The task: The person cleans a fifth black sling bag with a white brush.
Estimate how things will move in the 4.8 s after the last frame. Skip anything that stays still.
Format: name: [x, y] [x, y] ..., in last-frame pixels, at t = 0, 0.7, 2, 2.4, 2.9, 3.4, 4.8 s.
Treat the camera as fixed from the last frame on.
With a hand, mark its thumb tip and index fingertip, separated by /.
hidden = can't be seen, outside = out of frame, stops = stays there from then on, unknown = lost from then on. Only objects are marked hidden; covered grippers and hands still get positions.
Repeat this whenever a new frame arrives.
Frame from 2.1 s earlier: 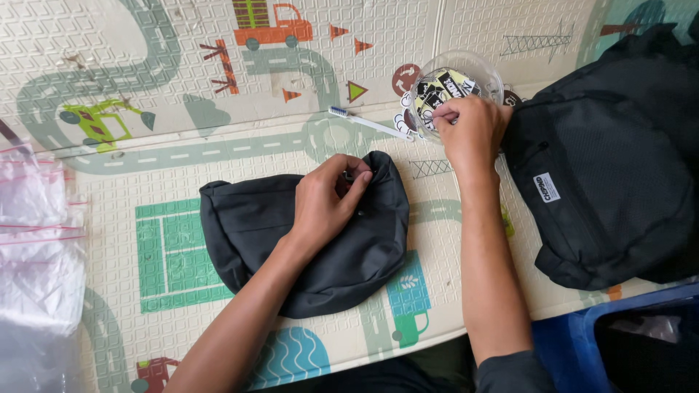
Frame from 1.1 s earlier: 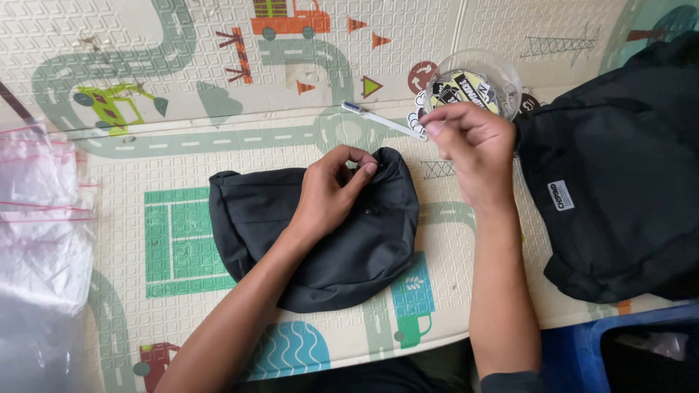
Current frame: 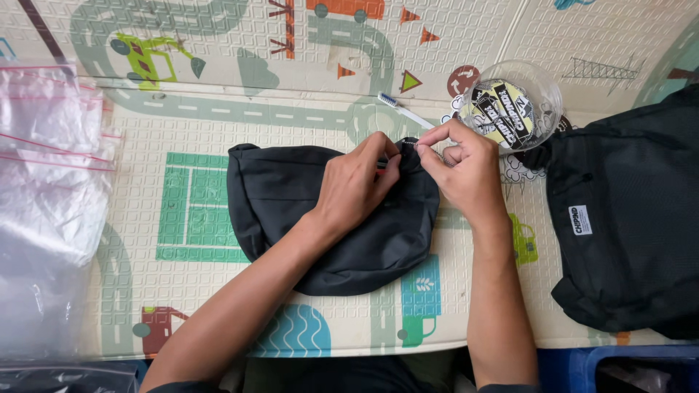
thin white tag string: [407, 142] [412, 146] [415, 158] [413, 159] [408, 157] [406, 161] hidden
left hand: [397, 159]/[393, 156] [396, 160]/[393, 157] [403, 160]/[408, 155] [403, 159]/[407, 156] [400, 157]/[401, 153] [399, 171]/[403, 158] [417, 168]/[419, 162]
right hand: [425, 149]/[424, 144] [429, 157]/[427, 154] [427, 166]/[423, 158] [425, 163]/[425, 159] [412, 162]/[413, 158] [414, 160]/[414, 159] [420, 150]/[418, 146]

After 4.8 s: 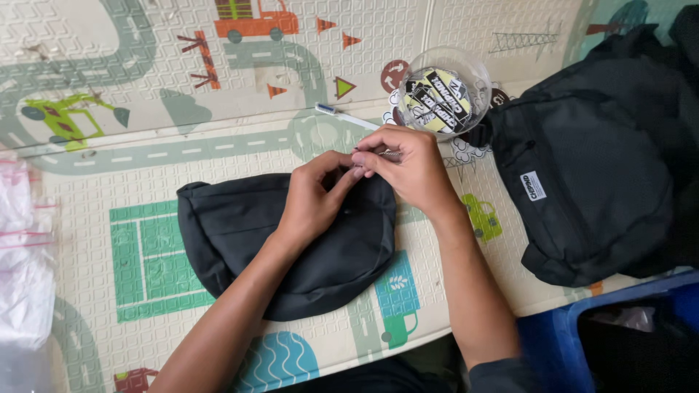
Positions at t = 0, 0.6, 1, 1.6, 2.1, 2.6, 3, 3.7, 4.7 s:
clear plastic tub of labels: [443, 94] [440, 93] [425, 97] stops
skull-and-crossbones hang tag: hidden [466, 148] [469, 132] [477, 123] [453, 123] [406, 162] [392, 170] [381, 172] [372, 171]
thin white tag string: hidden [368, 159] [371, 160] [376, 161] [362, 151] [360, 154] [360, 157] [354, 161] hidden
left hand: [363, 171]/[364, 165] [363, 170]/[366, 165] [365, 171]/[367, 165] [368, 173]/[372, 168] [358, 163]/[361, 161] [360, 163]/[362, 159] [357, 162]/[359, 151] [352, 161]/[357, 157] [351, 162]/[350, 152]
right hand: [359, 154]/[357, 150] [472, 127]/[463, 130] [480, 132]/[480, 119] [457, 140]/[494, 98] [458, 108]/[462, 114] [396, 150]/[409, 144] [382, 163]/[396, 154] [375, 168]/[384, 152] [366, 166]/[376, 151]

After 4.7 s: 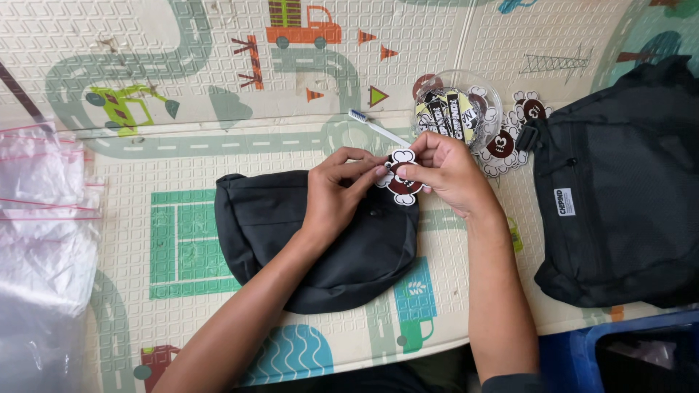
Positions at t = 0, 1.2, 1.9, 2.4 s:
skull-and-crossbones hang tag: [402, 178] [401, 181] [394, 186] [390, 190]
left hand: [384, 168]/[384, 158] [369, 157]/[371, 157] [375, 170]/[363, 134] [370, 171]/[344, 117]
right hand: [396, 173]/[407, 160] [407, 175]/[400, 153] [375, 157]/[373, 153] [365, 160]/[364, 156]

